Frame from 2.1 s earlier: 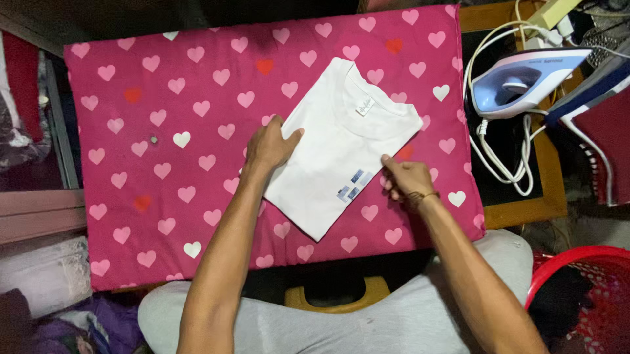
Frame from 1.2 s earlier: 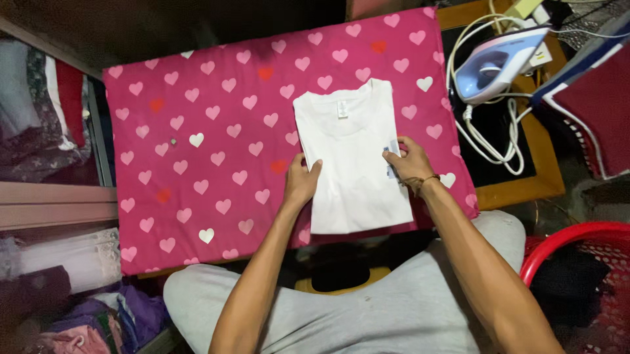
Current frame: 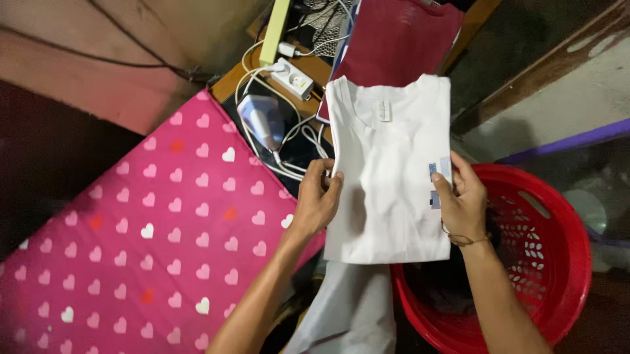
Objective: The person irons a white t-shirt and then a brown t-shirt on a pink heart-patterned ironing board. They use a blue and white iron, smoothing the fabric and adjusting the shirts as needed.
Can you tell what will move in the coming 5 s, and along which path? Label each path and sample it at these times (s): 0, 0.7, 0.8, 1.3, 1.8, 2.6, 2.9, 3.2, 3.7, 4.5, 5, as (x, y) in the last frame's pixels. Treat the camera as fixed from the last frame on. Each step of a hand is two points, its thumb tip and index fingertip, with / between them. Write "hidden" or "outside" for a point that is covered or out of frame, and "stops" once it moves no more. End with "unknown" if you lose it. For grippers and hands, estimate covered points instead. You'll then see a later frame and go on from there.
folded white t-shirt: (389, 169) (380, 61) (368, 73) (378, 77) (382, 72) (366, 61) stops
brown t-shirt with light blue print: hidden hidden hidden hidden hidden (437, 251) (437, 251) (425, 250) (467, 227) (193, 345) outside
left hand: (340, 174)/(337, 167) (335, 35)/(323, 22) (333, 48)/(315, 30) (343, 59)/(337, 44) (380, 58)/(372, 39) (444, 200)/(457, 172) (423, 224)/(438, 200) (417, 219)/(428, 203) (426, 224)/(431, 185) (168, 278)/(184, 266) (81, 344)/(98, 340)
right hand: (434, 178)/(445, 153) (424, 68)/(455, 43) (403, 87)/(418, 65) (400, 103)/(412, 87) (379, 74)/(389, 50) (472, 188)/(483, 188) (439, 225)/(450, 194) (407, 236)/(414, 220) (457, 195)/(451, 189) (237, 255)/(246, 246) (158, 257)/(162, 243)

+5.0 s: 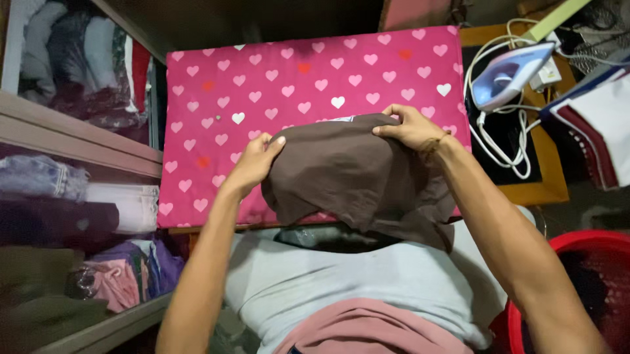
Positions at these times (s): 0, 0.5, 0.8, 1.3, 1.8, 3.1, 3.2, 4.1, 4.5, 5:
brown t-shirt with light blue print: (349, 177) (325, 151) (316, 148) (323, 127) (365, 156) (312, 139) (312, 141) (322, 144) (322, 134) (323, 126)
left hand: (285, 141)/(282, 150) (295, 138)/(264, 122) (263, 151)/(236, 154) (320, 132)/(325, 129) (326, 147)/(315, 135) (348, 175)/(330, 155) (348, 186)/(336, 166) (335, 121)/(333, 108) (331, 100)/(327, 88) (377, 163)/(374, 150)
right hand: (376, 131)/(380, 125) (374, 149)/(392, 129) (386, 151)/(392, 144) (332, 144)/(333, 130) (414, 141)/(422, 140) (386, 155)/(401, 130) (391, 153)/(409, 129) (413, 136)/(419, 126) (420, 118)/(432, 101) (397, 157)/(413, 147)

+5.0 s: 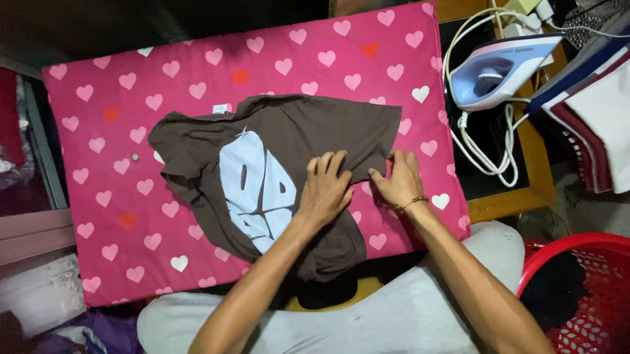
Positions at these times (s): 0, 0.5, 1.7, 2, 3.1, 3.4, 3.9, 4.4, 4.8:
brown t-shirt with light blue print: (281, 177) (272, 175) (287, 171) (290, 166) (284, 176) (283, 177) stops
blue and white iron: (498, 74) (498, 74) (498, 74) (498, 74) (412, 138) (359, 166) (346, 155) (342, 144) (341, 155)
left hand: (353, 190)/(347, 175) (350, 191)/(349, 179) (395, 183)/(383, 144) (429, 165)/(414, 128) (324, 155)/(308, 130) (318, 155)/(301, 131) (317, 160)/(298, 132) (317, 160)/(298, 133) (317, 162)/(302, 138)
right hand: (373, 172)/(390, 158) (381, 174)/(392, 159) (410, 146)/(436, 123) (476, 128)/(504, 125) (415, 129)/(421, 98) (351, 154)/(345, 139) (339, 138)/(335, 125) (333, 124)/(332, 118) (335, 142)/(332, 125)

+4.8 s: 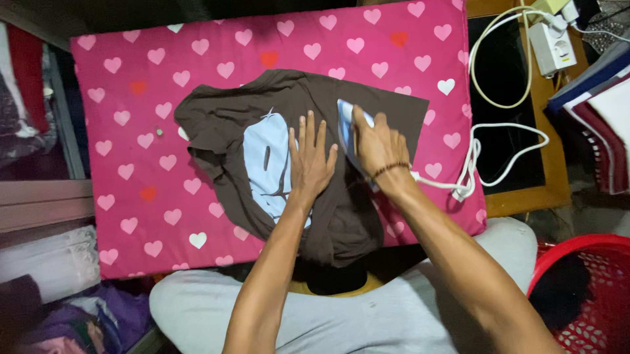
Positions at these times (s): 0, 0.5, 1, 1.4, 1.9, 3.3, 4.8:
blue and white iron: (362, 141) (373, 166) (383, 172) (412, 171) (434, 141) (380, 140) (365, 123)
left hand: (335, 147)/(321, 121) (332, 157)/(319, 131) (337, 158)/(314, 130) (365, 171)/(353, 135) (365, 161)/(353, 134) (338, 142)/(325, 116) (333, 137)/(326, 116)
right hand: (358, 127)/(355, 109) (364, 155)/(365, 136) (380, 165)/(378, 139) (408, 153)/(411, 135) (430, 117)/(437, 106) (373, 125)/(374, 110) (356, 99)/(360, 90)

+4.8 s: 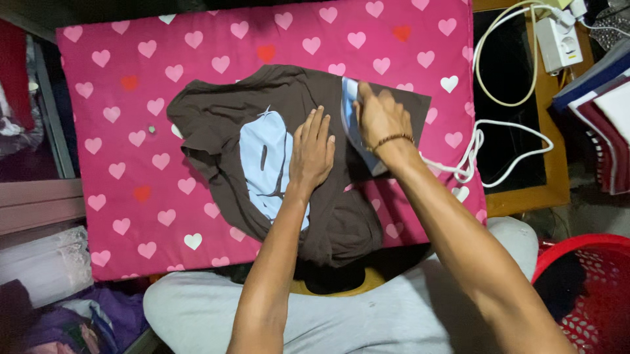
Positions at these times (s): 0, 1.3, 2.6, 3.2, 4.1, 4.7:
blue and white iron: (366, 125) (417, 169) (390, 145) (364, 134) (391, 128) (430, 152)
left hand: (332, 138)/(326, 116) (362, 159)/(348, 127) (348, 142)/(339, 114) (338, 138)/(330, 112) (338, 138)/(329, 112) (387, 154)/(375, 120)
right hand: (357, 100)/(361, 90) (415, 150)/(420, 129) (386, 132)/(386, 117) (360, 117)/(362, 102) (399, 115)/(388, 93) (429, 134)/(435, 116)

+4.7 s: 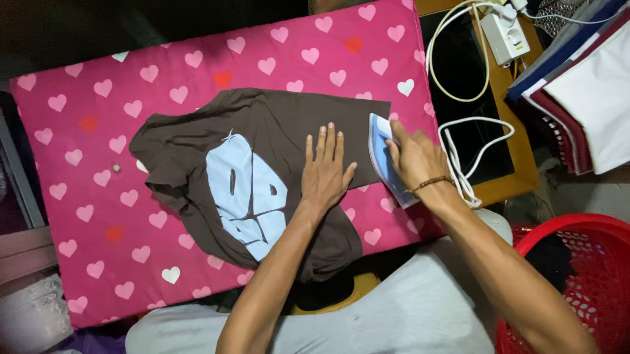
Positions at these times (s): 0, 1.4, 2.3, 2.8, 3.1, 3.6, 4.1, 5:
brown t-shirt with light blue print: (260, 179) (263, 179) (261, 175) (260, 179) (260, 179) (263, 182) (262, 173) (249, 192)
blue and white iron: (394, 159) (322, 133) (390, 133) (373, 174) (383, 147) (324, 126) (426, 147) (437, 150)
left hand: (355, 165)/(339, 133) (302, 159)/(289, 134) (349, 174)/(338, 144) (325, 184)/(311, 158) (319, 182)/(303, 155) (324, 202)/(310, 180) (311, 204)/(299, 181) (246, 211)/(226, 193)
right hand: (389, 142)/(393, 123) (316, 110)/(315, 99) (384, 109)/(394, 100) (370, 161)/(370, 143) (377, 127)/(380, 111) (322, 104)/(317, 93) (420, 128)/(434, 101) (367, 133)/(365, 126)

